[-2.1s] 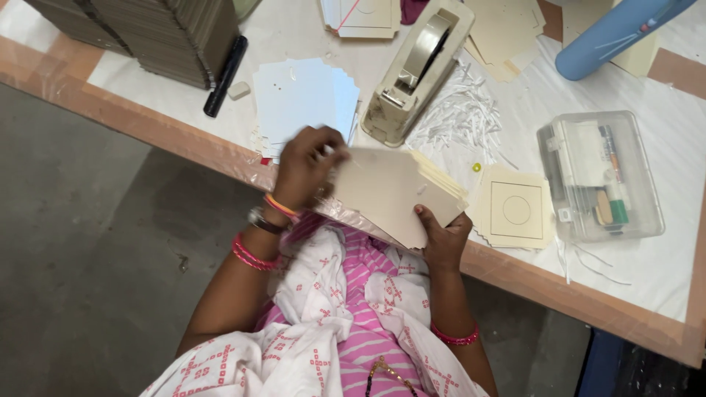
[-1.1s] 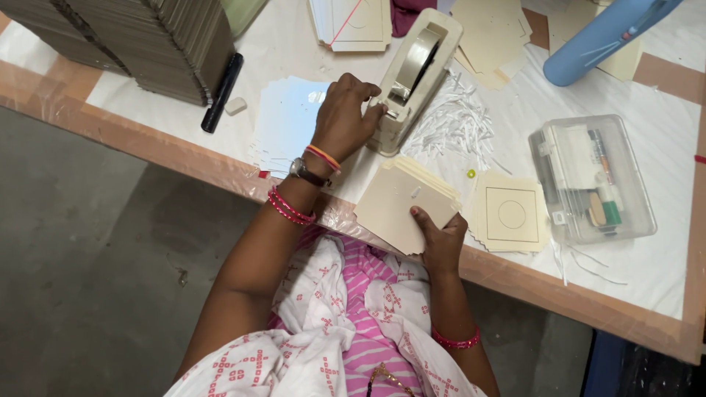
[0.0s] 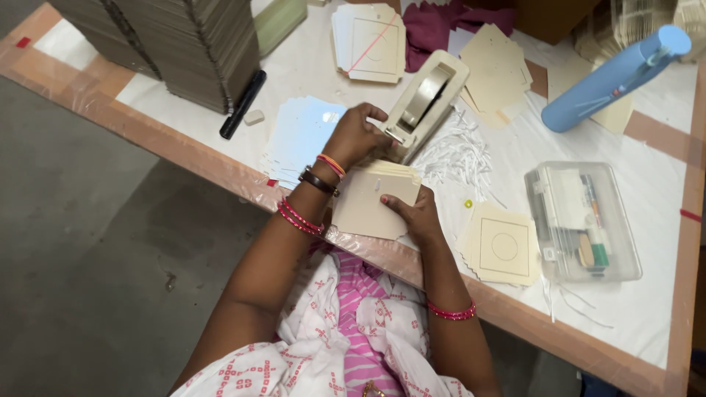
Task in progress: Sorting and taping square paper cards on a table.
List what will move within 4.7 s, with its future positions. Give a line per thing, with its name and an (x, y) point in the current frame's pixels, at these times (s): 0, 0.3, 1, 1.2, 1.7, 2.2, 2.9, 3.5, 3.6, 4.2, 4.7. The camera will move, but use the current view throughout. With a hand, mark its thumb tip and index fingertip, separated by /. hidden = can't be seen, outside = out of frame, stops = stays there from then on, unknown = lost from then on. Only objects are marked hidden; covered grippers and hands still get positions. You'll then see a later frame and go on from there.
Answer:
stack of cream paper cards: (376, 200) (385, 208) (415, 213) (415, 214) (410, 215) (410, 213) (413, 209) (410, 209) (413, 213) (380, 206) (373, 199)
square paper card: (374, 205) (382, 211) (430, 187) (430, 189) (419, 208) (406, 214) (402, 206) (388, 209) (376, 196) (326, 128) (326, 128)
left hand: (391, 143)/(383, 120) (387, 143)/(381, 121) (413, 198)/(411, 163) (415, 197)/(409, 161) (418, 201)/(385, 161) (402, 190)/(377, 154) (397, 209)/(386, 166) (377, 191)/(363, 179) (357, 181)/(348, 170) (383, 106)/(375, 108) (400, 125)/(398, 124)
right hand: (384, 198)/(384, 187) (396, 202)/(399, 191) (413, 213)/(419, 202) (411, 215)/(418, 206) (413, 218)/(422, 208) (415, 214)/(422, 205) (418, 212)/(428, 203) (415, 213)/(428, 203) (413, 214)/(425, 204) (388, 205)/(390, 195) (381, 199)/(382, 177)

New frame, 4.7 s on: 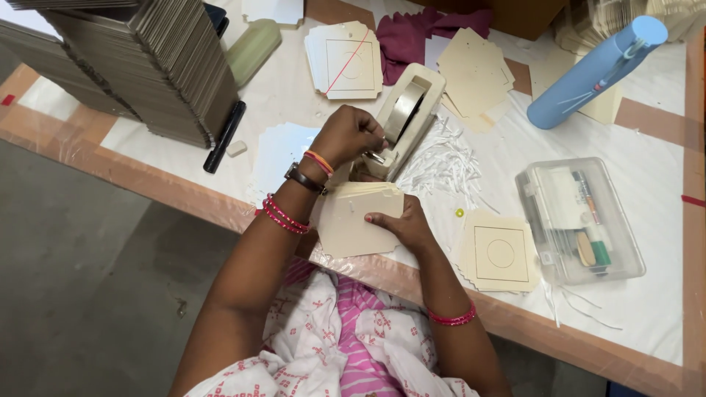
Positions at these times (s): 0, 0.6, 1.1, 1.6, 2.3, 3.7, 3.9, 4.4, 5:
stack of cream paper cards: (361, 218) (359, 221) (394, 222) (405, 225) (402, 227) (403, 227) (407, 228) (379, 218) (369, 207)
square paper card: (360, 224) (350, 233) (383, 233) (397, 235) (396, 238) (372, 242) (341, 225) (296, 172) (296, 172)
square paper card: hidden hidden hidden hidden hidden hidden hidden (377, 222) (368, 210)
left hand: (381, 143)/(379, 142) (369, 164)/(362, 144) (354, 166)/(354, 138) (389, 204)/(393, 178) (404, 209)/(372, 172) (379, 220)/(359, 190) (339, 191)/(331, 183) (315, 129)/(304, 118) (382, 137)/(381, 136)
right hand: (367, 218)/(368, 194) (365, 219)/(366, 203) (402, 221)/(412, 210) (404, 227)/(417, 216) (405, 231)/(418, 217) (409, 228)/(422, 217) (407, 228)/(419, 219) (386, 214)/(390, 201) (372, 206)/(374, 197)

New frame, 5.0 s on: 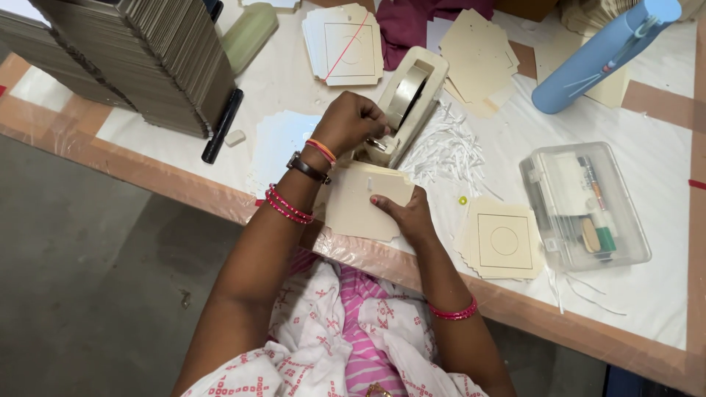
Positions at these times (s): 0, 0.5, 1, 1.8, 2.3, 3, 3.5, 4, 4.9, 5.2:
stack of cream paper cards: (370, 201) (366, 205) (388, 215) (402, 221) (404, 222) (405, 222) (405, 220) (400, 220) (367, 214) (366, 213)
square paper card: (368, 204) (365, 216) (378, 233) (400, 239) (406, 244) (395, 247) (391, 240) (301, 168) (287, 173) (287, 173)
square paper card: hidden hidden hidden hidden hidden hidden hidden (398, 224) (365, 219) (364, 218)
left hand: (382, 129)/(381, 128) (374, 149)/(364, 127) (359, 147)/(363, 125) (406, 205)/(398, 168) (412, 211)/(373, 179) (393, 222)/(371, 177) (388, 222)/(370, 185) (283, 141)/(272, 131) (386, 133)/(381, 135) (379, 148)/(367, 125)
right hand: (373, 200)/(375, 190) (370, 200)/(374, 192) (394, 212)/(403, 201) (401, 222)/(412, 209) (405, 223)/(419, 212) (414, 219)/(423, 210) (410, 219)/(423, 209) (405, 220)/(415, 214) (367, 213)/(371, 174) (365, 213)/(369, 173)

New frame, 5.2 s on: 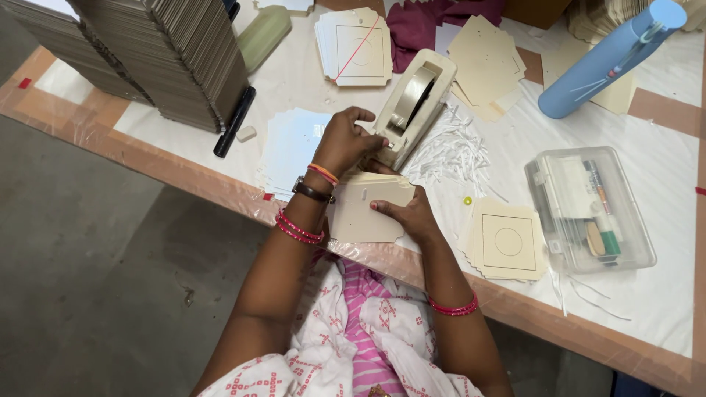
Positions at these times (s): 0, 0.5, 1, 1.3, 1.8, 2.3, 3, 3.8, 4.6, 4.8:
stack of cream paper cards: (371, 207) (372, 208) (405, 214) (406, 214) (402, 214) (402, 216) (408, 214) (382, 214) (372, 202) (373, 202)
square paper card: (368, 212) (348, 228) (377, 233) (386, 230) (385, 227) (380, 234) (374, 231) (289, 148) stops
left hand: (385, 143)/(373, 120) (369, 146)/(373, 126) (386, 194)/(392, 161) (401, 198)/(394, 163) (401, 206)/(370, 163) (398, 184)/(372, 153) (383, 214)/(372, 180) (322, 111)/(312, 100) (389, 130)/(382, 104) (387, 137)/(381, 116)
right hand: (369, 206)/(374, 168) (374, 205)/(378, 174) (402, 212)/(415, 201) (404, 213)/(418, 202) (405, 213)/(418, 203) (409, 214)/(420, 201) (413, 212)/(428, 200) (386, 213)/(391, 195) (374, 204)/(377, 168) (373, 202)/(376, 166)

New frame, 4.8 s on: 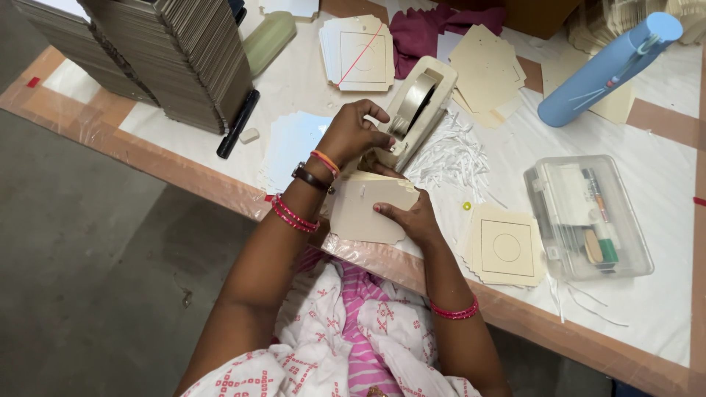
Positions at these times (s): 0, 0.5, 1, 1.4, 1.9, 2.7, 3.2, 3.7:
stack of cream paper cards: (373, 207) (373, 209) (381, 219) (401, 229) (401, 230) (410, 231) stops
left hand: (389, 144)/(383, 123) (381, 152)/(376, 131) (364, 159)/(365, 125) (393, 211)/(390, 181) (398, 209)/(388, 182) (420, 211)/(390, 172) (398, 224)/(388, 185) (388, 236)/(373, 188)
right hand: (373, 207)/(377, 172) (373, 207)/(379, 171) (386, 217)/(391, 207) (404, 228)/(420, 221) (400, 235)/(414, 228) (416, 232)/(426, 219) (414, 235)/(426, 224) (415, 236)/(429, 225)

